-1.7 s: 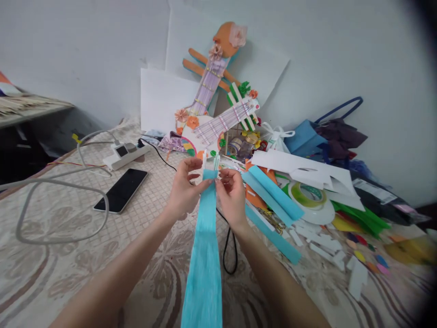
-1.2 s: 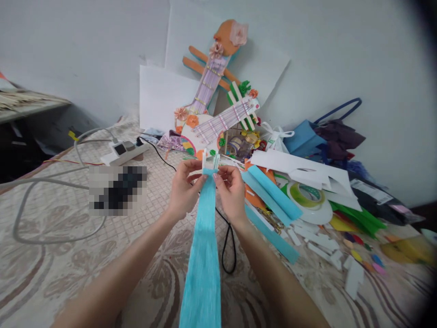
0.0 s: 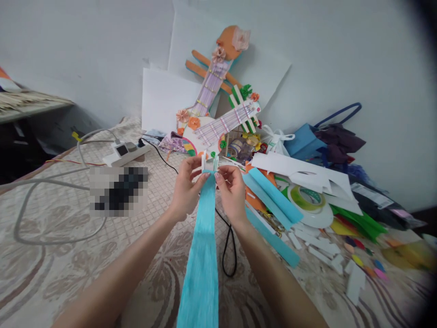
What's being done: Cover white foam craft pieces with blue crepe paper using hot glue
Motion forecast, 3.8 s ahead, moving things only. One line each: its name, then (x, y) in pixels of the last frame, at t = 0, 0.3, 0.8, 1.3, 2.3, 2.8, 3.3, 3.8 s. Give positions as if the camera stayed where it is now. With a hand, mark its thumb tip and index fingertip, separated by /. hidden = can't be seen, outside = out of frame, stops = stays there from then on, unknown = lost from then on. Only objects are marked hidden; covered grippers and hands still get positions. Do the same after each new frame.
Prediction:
white foam craft piece covered in blue crepe paper: (202, 251) (202, 251) (200, 247) (216, 256) (205, 254) (206, 248) (201, 247) (192, 243)
left hand: (210, 173)/(203, 160) (207, 172)/(204, 160) (209, 175)/(198, 158) (211, 173)/(207, 164) (195, 151)/(186, 156) (195, 156)/(190, 148) (211, 182)/(208, 157) (210, 185)/(206, 162)
right hand: (216, 173)/(220, 171) (218, 172)/(220, 171) (223, 214)/(216, 213) (241, 243)/(228, 241) (226, 252)/(207, 245) (232, 254)/(207, 242) (228, 261)/(205, 246) (216, 186)/(219, 186)

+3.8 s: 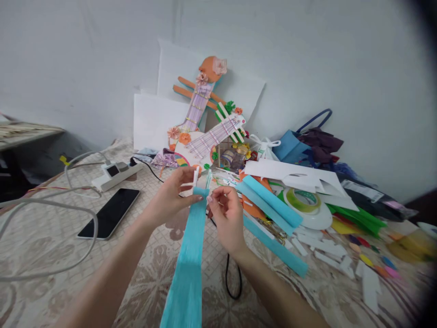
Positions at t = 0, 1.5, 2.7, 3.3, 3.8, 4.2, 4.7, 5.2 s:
white hot glue gun: (227, 211) (227, 211) (227, 211) (227, 201) (223, 208) (215, 217) (208, 213) (206, 213)
left hand: (203, 195)/(198, 173) (203, 198)/(193, 172) (190, 187)/(186, 172) (189, 187)/(188, 174) stops
right hand: (209, 196)/(213, 196) (205, 194)/(211, 190) (241, 235)/(240, 236) (222, 203)/(228, 213) unknown

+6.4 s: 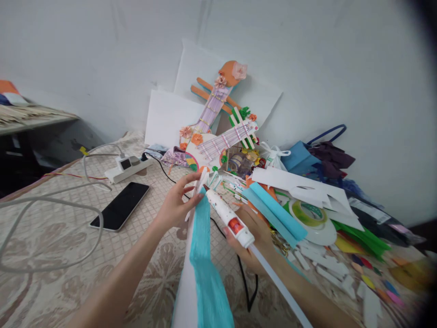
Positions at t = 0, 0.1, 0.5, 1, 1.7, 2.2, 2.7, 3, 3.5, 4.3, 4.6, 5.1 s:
white hot glue gun: (231, 220) (232, 219) (235, 216) (229, 220) (238, 229) (242, 224) (243, 222) (238, 223) (244, 221) (240, 223) (248, 220) (233, 225)
right hand: (228, 226)/(229, 231) (230, 225)/(228, 227) (231, 224)/(230, 225) (228, 227)/(228, 232) (232, 233)/(230, 234) (237, 231)/(239, 238) (237, 228)/(238, 233) (235, 229)/(237, 237) (237, 228)/(238, 234) (236, 230)/(237, 237) (238, 226)/(238, 228) (230, 233)/(232, 239)

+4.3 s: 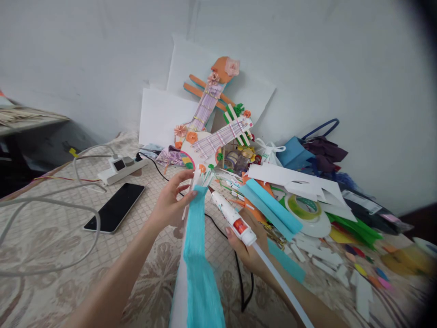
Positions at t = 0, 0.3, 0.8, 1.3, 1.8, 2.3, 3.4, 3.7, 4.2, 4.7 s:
white hot glue gun: (234, 220) (242, 216) (228, 222) (231, 220) (228, 220) (236, 201) (226, 213) stops
loose blue crepe paper strip: (287, 261) (287, 261) (287, 261) (287, 261) (287, 261) (287, 261) (287, 261) (287, 261) (286, 252) (356, 237)
right hand: (231, 226)/(232, 233) (232, 223)/(232, 224) (225, 229)/(227, 235) (230, 227)/(232, 233) (226, 226)/(229, 232) (226, 204)/(226, 211) (292, 251)/(292, 248) (297, 265)/(297, 260) (298, 268)/(295, 258) (323, 237)/(325, 234)

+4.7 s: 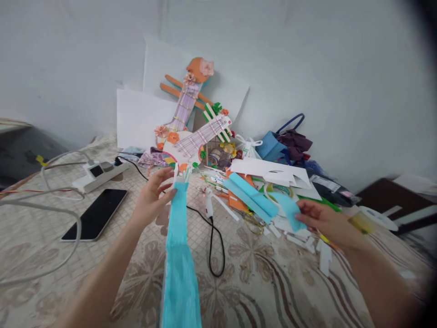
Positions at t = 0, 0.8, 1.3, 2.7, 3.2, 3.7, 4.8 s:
loose blue crepe paper strip: (279, 202) (276, 135) (274, 141) (238, 237) (232, 233) (225, 239) (212, 240)
right hand: (289, 214)/(291, 213) (271, 175)/(245, 167) (237, 170)/(221, 165) (190, 186)/(190, 186) (191, 181)/(189, 185) (187, 179)/(185, 184) (188, 178)/(187, 174)

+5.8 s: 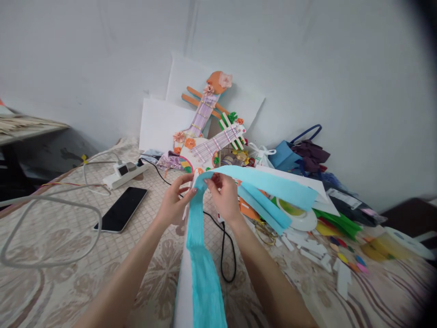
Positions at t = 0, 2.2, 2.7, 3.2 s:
loose blue crepe paper strip: (263, 182) (186, 176) (219, 199) (217, 197)
left hand: (197, 189)/(196, 177) (199, 176)/(199, 172) (197, 174)/(195, 164) (196, 176)/(194, 165)
right hand: (206, 178)/(207, 181) (201, 187)/(204, 183) (204, 187)/(202, 185) (200, 190)/(201, 185)

